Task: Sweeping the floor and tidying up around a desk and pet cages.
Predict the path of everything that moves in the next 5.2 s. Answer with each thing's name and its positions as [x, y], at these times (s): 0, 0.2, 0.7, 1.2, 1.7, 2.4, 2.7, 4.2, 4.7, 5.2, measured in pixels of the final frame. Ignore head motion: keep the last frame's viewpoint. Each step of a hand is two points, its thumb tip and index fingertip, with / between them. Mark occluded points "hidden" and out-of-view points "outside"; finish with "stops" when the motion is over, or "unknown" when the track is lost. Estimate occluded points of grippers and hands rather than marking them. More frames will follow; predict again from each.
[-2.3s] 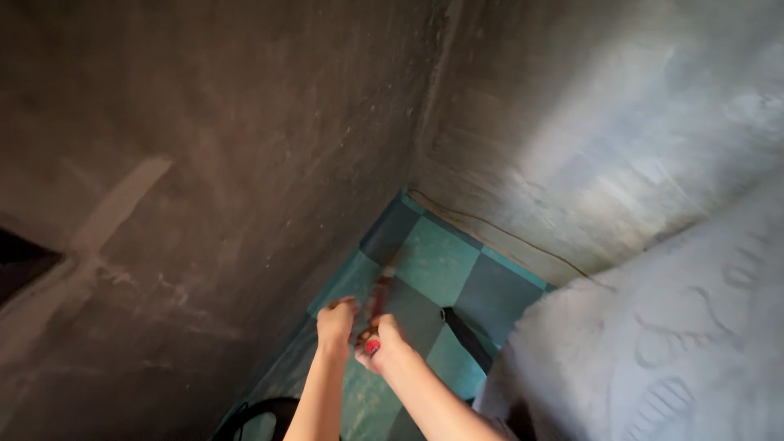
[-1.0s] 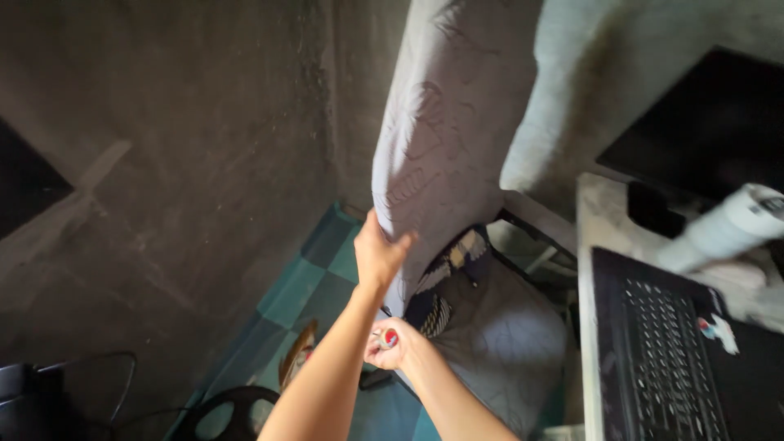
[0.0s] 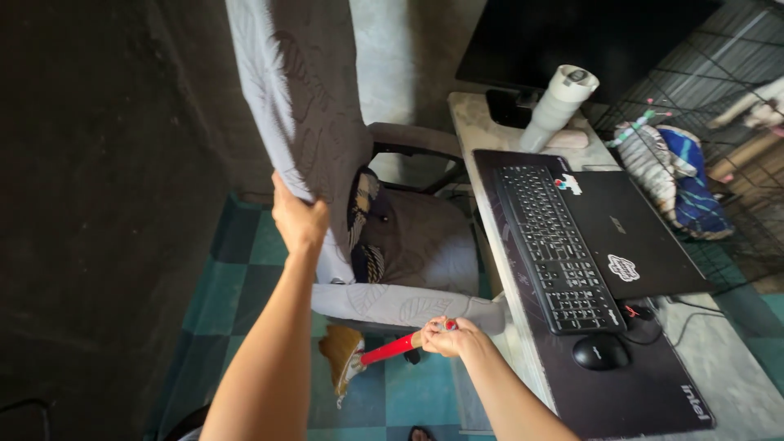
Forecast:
red-handled broom: [385, 352] [406, 361] [452, 380] [438, 376] [443, 381] [406, 368] [377, 358] [367, 283] [391, 292] [392, 241]
office chair with gray leaf-pattern cover: [361, 214] [359, 212] [357, 212] [352, 215] [350, 220] [304, 212] [247, 214] [206, 214] [247, 214] [247, 214]
left hand: [316, 195]/[281, 164] [309, 191]/[283, 166] [313, 192]/[283, 173] [371, 285]/[327, 282] [362, 290]/[360, 320] [310, 283]/[308, 311] [265, 282]/[265, 313] [243, 276]/[222, 269] [391, 272]/[391, 272] [379, 243]/[385, 252]
right hand: [440, 325]/[443, 318] [456, 322]/[458, 318] [473, 337]/[473, 341] [470, 329]/[473, 339] [468, 321]/[471, 332] [420, 307]/[421, 324] [380, 293]/[379, 311] [377, 288]/[375, 289] [404, 290]/[402, 292] [392, 253]/[395, 254]

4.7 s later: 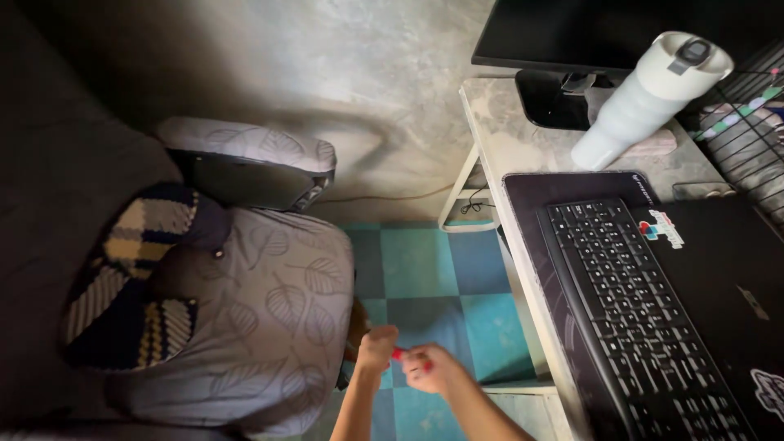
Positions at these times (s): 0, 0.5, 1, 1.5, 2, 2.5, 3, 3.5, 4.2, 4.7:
red-handled broom: [396, 354] [393, 283] [442, 284] [406, 262] [458, 253] [475, 263] [439, 233] [431, 237] [459, 230] [483, 314]
left hand: [394, 333]/[395, 329] [377, 288]/[385, 298] [392, 274]/[393, 278] [391, 257]/[396, 263] [416, 261]/[416, 260] [416, 259]/[417, 258] [411, 242]/[421, 245] [445, 249]/[452, 250] [416, 246]/[420, 247] [425, 248]/[429, 251]
right hand: [413, 351]/[410, 353] [395, 300]/[399, 302] [461, 292]/[452, 290] [430, 272]/[426, 274] [449, 268]/[447, 272] [474, 264]/[477, 264] [436, 246]/[438, 249] [447, 252]/[442, 250] [466, 249]/[463, 249] [485, 302]/[474, 304]

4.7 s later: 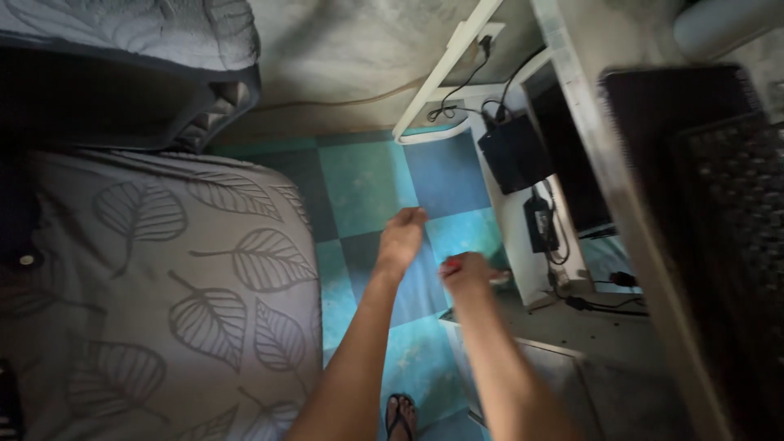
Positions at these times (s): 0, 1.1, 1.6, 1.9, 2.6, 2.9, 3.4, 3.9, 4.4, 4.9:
red-handled broom: [478, 271] [469, 271] [417, 212] [394, 245] [375, 237] [375, 211] [367, 288] [411, 372] [450, 439] outside
left hand: [420, 211]/[418, 210] [429, 226]/[423, 228] [415, 213]/[416, 216] [375, 230]/[376, 239] [356, 234]/[360, 233] [376, 208]/[390, 219] [407, 325]/[404, 317] [435, 428]/[433, 417] outside outside
right hand: [478, 254]/[466, 259] [469, 281]/[469, 276] [419, 226]/[423, 226] [408, 255]/[407, 255] [382, 241]/[380, 236] [382, 206]/[383, 210] [392, 293]/[392, 296] [426, 384]/[416, 383] outside outside

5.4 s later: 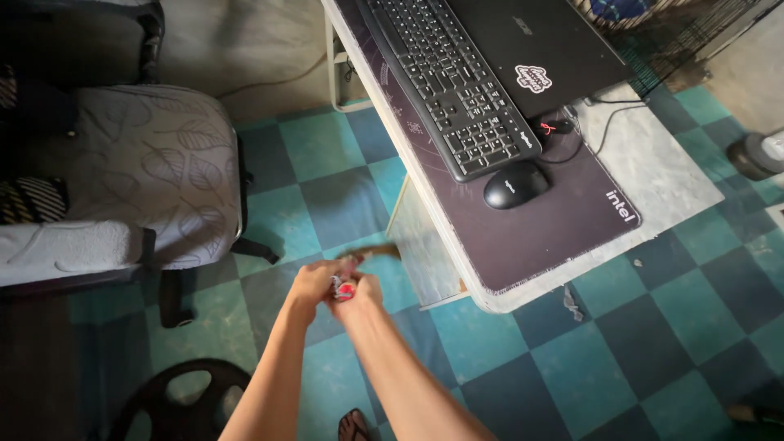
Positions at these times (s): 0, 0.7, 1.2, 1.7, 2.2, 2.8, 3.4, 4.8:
red-handled broom: [348, 272] [375, 304] [432, 368] [503, 383] [593, 375] [618, 369] [397, 381] [385, 267]
left hand: [342, 262]/[347, 270] [354, 308]/[363, 306] [454, 392]/[451, 399] [492, 368]/[488, 376] [532, 353]/[533, 356] [505, 348]/[506, 350] [385, 336]/[387, 341] [299, 322]/[306, 312]
right hand: [351, 270]/[345, 264] [372, 313]/[366, 308] [438, 384]/[426, 378] [537, 396]/[530, 400] [606, 410]/[604, 410] [591, 391]/[591, 393] [399, 394]/[402, 398] [389, 285]/[390, 285]

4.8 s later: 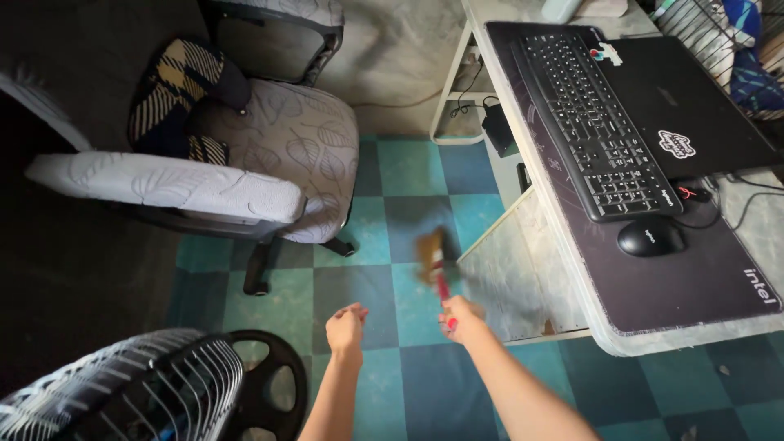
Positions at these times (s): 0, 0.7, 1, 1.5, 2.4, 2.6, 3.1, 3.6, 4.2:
red-handled broom: [442, 284] [430, 256] [424, 228] [341, 220] [257, 259] [265, 259] [334, 255] [370, 231] [397, 228]
office chair with gray leaf-pattern cover: [196, 129] [196, 129] [196, 129] [196, 129] [178, 120] [174, 127] [226, 108] [319, 90] [359, 86]
left hand: [352, 311]/[359, 305] [348, 280]/[352, 274] [375, 254]/[377, 239] [338, 195]/[342, 198] [218, 214]/[191, 229] [230, 213]/[194, 228] [309, 204]/[255, 227] [357, 179]/[298, 186] [402, 172]/[351, 164]
right hand: [442, 303]/[442, 304] [428, 262]/[428, 264] [398, 219]/[403, 227] [332, 167]/[334, 192] [278, 243]/[273, 200] [300, 231]/[291, 191] [368, 216]/[355, 180] [440, 192]/[429, 153] [455, 184]/[439, 150]

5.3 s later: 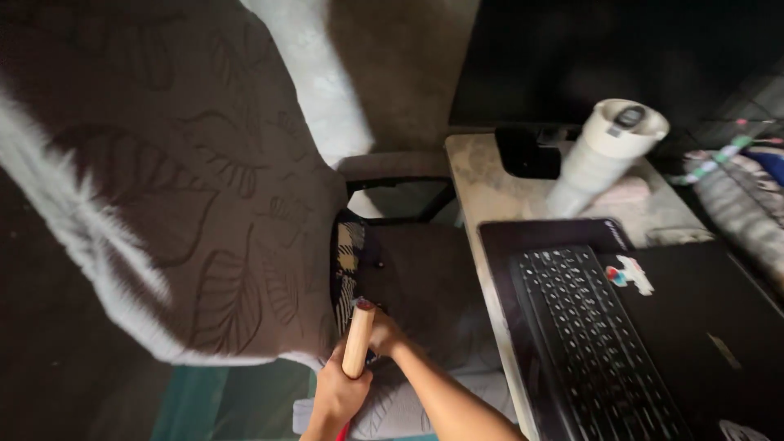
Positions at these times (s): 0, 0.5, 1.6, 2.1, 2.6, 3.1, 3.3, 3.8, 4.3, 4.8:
red-handled broom: [354, 361] [359, 348] [363, 349] [364, 340] [372, 341] [351, 362] [332, 403] outside outside outside
navy plaid neck pillow: [352, 272] [354, 259] [367, 275] [369, 253] [365, 257] [360, 261] [361, 283] [361, 283] [361, 283] hidden
left hand: [364, 367]/[347, 329] [358, 363]/[354, 322] [362, 367]/[353, 320] [364, 363]/[349, 306] [371, 362]/[356, 302] [362, 371]/[360, 342] [351, 401]/[352, 375] outside outside outside
right hand: [355, 335]/[355, 328] [335, 310]/[342, 307] [363, 340]/[358, 326] [385, 282]/[397, 261] [358, 295]/[370, 260] [366, 299]/[380, 284] [384, 304]/[392, 307] outside outside outside

